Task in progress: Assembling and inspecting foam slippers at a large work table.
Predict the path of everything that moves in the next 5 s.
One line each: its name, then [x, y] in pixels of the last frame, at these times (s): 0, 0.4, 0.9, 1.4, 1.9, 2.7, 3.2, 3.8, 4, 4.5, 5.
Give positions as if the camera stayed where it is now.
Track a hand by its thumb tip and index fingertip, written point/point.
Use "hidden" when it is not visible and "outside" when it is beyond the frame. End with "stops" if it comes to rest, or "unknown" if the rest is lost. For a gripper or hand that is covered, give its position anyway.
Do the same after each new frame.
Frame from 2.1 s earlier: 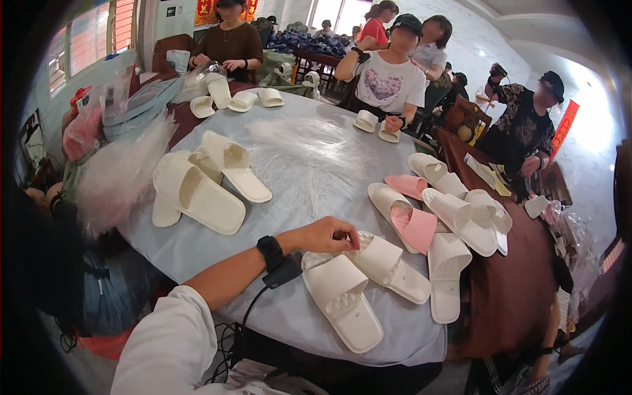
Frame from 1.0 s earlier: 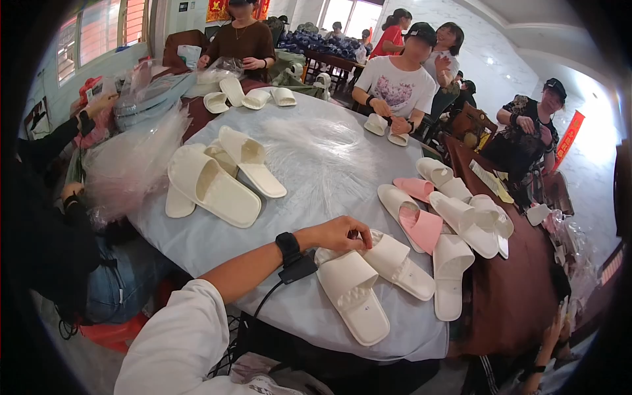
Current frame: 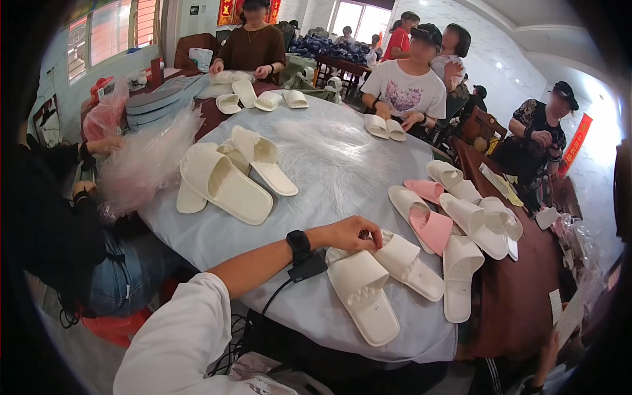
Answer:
white foam slipper: [362, 294] [362, 294] [362, 294] [366, 300] [368, 288] [247, 177] stops
white foam slipper: [406, 265] [406, 265] [406, 265] [415, 268] [414, 259] [274, 163] stops
white foam slipper: [460, 276] [460, 276] [460, 276] [460, 276] [460, 276] [465, 277] [465, 277] [429, 303] [383, 303] [378, 306] [369, 302]
white foam slipper: [474, 225] [474, 225] [474, 225] [474, 225] [474, 225] [474, 225] [474, 225] [474, 225] [474, 225] [426, 309] [421, 290]
left hand: [374, 248]/[378, 247] [379, 248]/[383, 248] [364, 234]/[365, 229] [406, 282]/[384, 242] [400, 240]/[374, 210] [256, 134]/[249, 126] [385, 225]/[391, 210] [409, 304]/[417, 258] [387, 301]/[393, 250] [372, 309]/[359, 255] [337, 234]/[343, 232]
right hand: outside outside outside [460, 382]/outside [465, 292]/[466, 289] [450, 284]/[471, 269] [449, 296]/[472, 278] [410, 339]/[439, 313] [435, 309]/[448, 294] [444, 299]/[450, 288] [392, 321]/[408, 284]

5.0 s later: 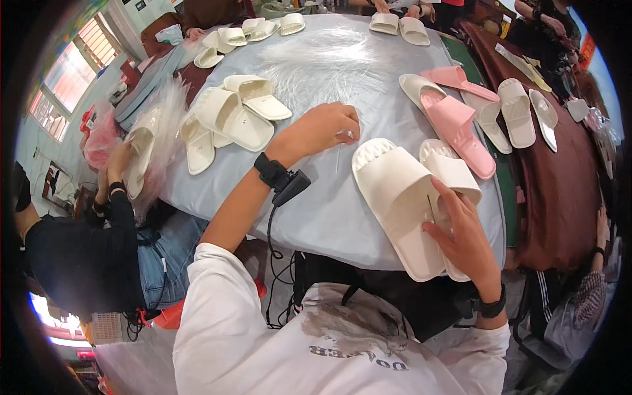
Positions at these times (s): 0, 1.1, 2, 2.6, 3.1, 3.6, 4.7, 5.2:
white foam slipper: [400, 207] [385, 205] stops
white foam slipper: [452, 186] [436, 178] [436, 178] [424, 165] [428, 169] stops
thin clear plastic tie: [346, 140] [470, 123] [407, 136] [403, 135] [389, 109] [380, 113] [421, 198] [416, 207]
left hand: [349, 140]/[355, 136] [449, 131]/[459, 120] [395, 140]/[401, 134] [394, 142]/[400, 139] [379, 103]/[387, 105] [368, 87]/[371, 96] [410, 198]/[439, 207] [406, 209]/[422, 207]
right hand: [429, 226]/[438, 180] [422, 150]/[427, 104] [457, 193]/[464, 204] [429, 171]/[431, 173] [484, 173]/[469, 172] [524, 176]/[501, 175] [425, 204]/[450, 147] [415, 223]/[422, 153]

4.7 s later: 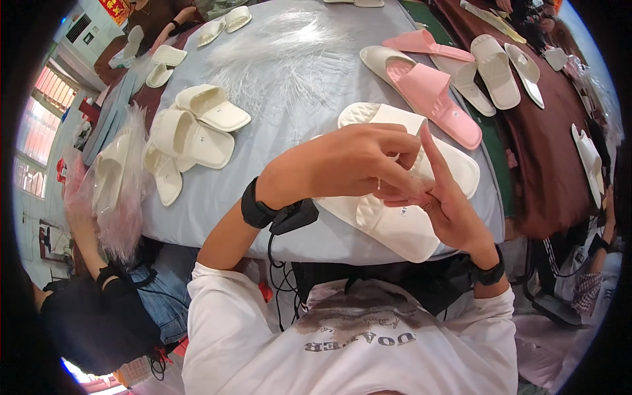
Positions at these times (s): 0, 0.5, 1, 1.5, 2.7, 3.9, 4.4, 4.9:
white foam slipper: [387, 219] [387, 219] [387, 219] [360, 194] stops
thin clear plastic tie: [405, 190] [402, 199] [394, 181] [333, 155] [297, 145] [338, 103] [336, 114] [342, 121]
left hand: [393, 191]/[427, 199] [390, 203]/[408, 202] [372, 177]/[377, 168] [327, 170]/[340, 159] [330, 157]/[330, 136] [328, 132]/[328, 111] [325, 129]/[327, 112] [330, 137]/[332, 119]
right hand: [411, 193]/[430, 126] [403, 215]/[399, 136] [412, 194]/[413, 187] [371, 194]/[372, 192] [299, 142]/[292, 140] [358, 79]/[344, 74] [357, 104]/[351, 103] [352, 120]/[351, 105]

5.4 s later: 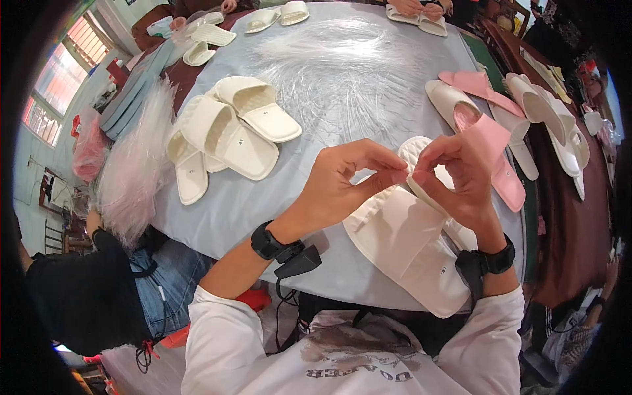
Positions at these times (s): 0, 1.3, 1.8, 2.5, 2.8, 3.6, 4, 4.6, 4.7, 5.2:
white foam slipper: [408, 247] [408, 247] [408, 247] [408, 247] [414, 245] [215, 165] [225, 196] stops
white foam slipper: [434, 188] [434, 188] [434, 188] [434, 188] [444, 182] [223, 90] [232, 100] stops
pink foam slipper: [492, 153] [492, 153] [492, 153] [492, 153] [492, 153] [492, 153] [492, 151] [443, 212] [424, 220] [429, 217]
pink foam slipper: [480, 90] [480, 90] [480, 90] [480, 90] [480, 90] [480, 90] [480, 90] [480, 90] [480, 90] [506, 110]
left hand: [394, 182]/[401, 165] [393, 188]/[402, 177] [389, 181]/[398, 169] [375, 153]/[374, 147] [374, 140]/[376, 142] [361, 173]/[353, 167] [348, 129]/[349, 128] [416, 204]/[423, 157] [407, 205]/[410, 166] [403, 201]/[398, 183]
right hand: [418, 177]/[426, 158] [411, 183]/[428, 165] [403, 178]/[412, 165] [452, 234]/[463, 216] [443, 226]/[450, 216] [225, 121]/[222, 99] [492, 144]/[502, 129] [448, 241]/[459, 205] [473, 205]/[473, 182] [490, 122]/[505, 130]

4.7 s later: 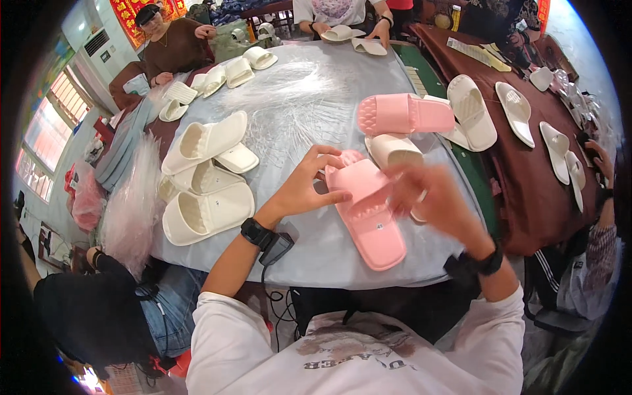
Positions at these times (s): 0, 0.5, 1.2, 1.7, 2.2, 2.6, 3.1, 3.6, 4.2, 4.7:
pink foam slipper: [366, 207] [370, 203] [347, 219] [361, 223] stops
pink foam slipper: [405, 115] [414, 98] [387, 164] [379, 173] stops
thin clear plastic tie: hidden hidden hidden hidden [354, 122] [360, 120] [378, 136] [526, 171] [480, 186] [436, 177]
left hand: [347, 197]/[345, 167] [343, 195]/[338, 183] [330, 172]/[318, 180] [336, 215]/[317, 202] [342, 203]/[322, 199] [339, 184]/[321, 187] [324, 167]/[315, 163] [340, 173]/[336, 166] [457, 209]/[472, 194] [414, 172]/[417, 161]
right hand: [396, 180]/[392, 163] [401, 112]/[417, 114] [399, 177]/[410, 180] [341, 126]/[355, 123] [352, 122]/[358, 117] [359, 117]/[364, 114] [410, 150]/[410, 145] [531, 177]/[537, 182] [480, 226]/[493, 228] [446, 195]/[451, 195]

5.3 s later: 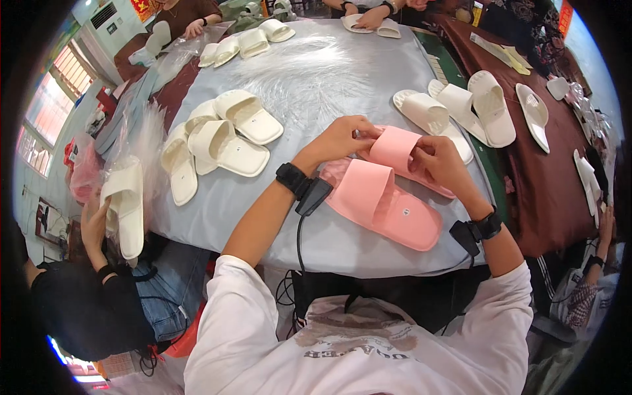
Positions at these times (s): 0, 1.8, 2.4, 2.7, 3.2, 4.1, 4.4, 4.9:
thin clear plastic tie: [380, 136] [349, 172] [347, 174] [347, 172] [340, 153] [358, 123] stops
left hand: [375, 145]/[383, 136] [333, 179]/[341, 170] [332, 181]/[342, 170] [334, 178]/[343, 171] [331, 161]/[335, 155] [344, 117]/[356, 120] [347, 120]/[359, 124] [348, 127]/[355, 120]
right hand: [417, 154]/[414, 155] [430, 221]/[430, 219] [421, 207]/[418, 200] [394, 203]/[392, 195] [342, 142]/[334, 131] [369, 122]/[366, 129] [368, 129]/[369, 136] [369, 134]/[371, 138]

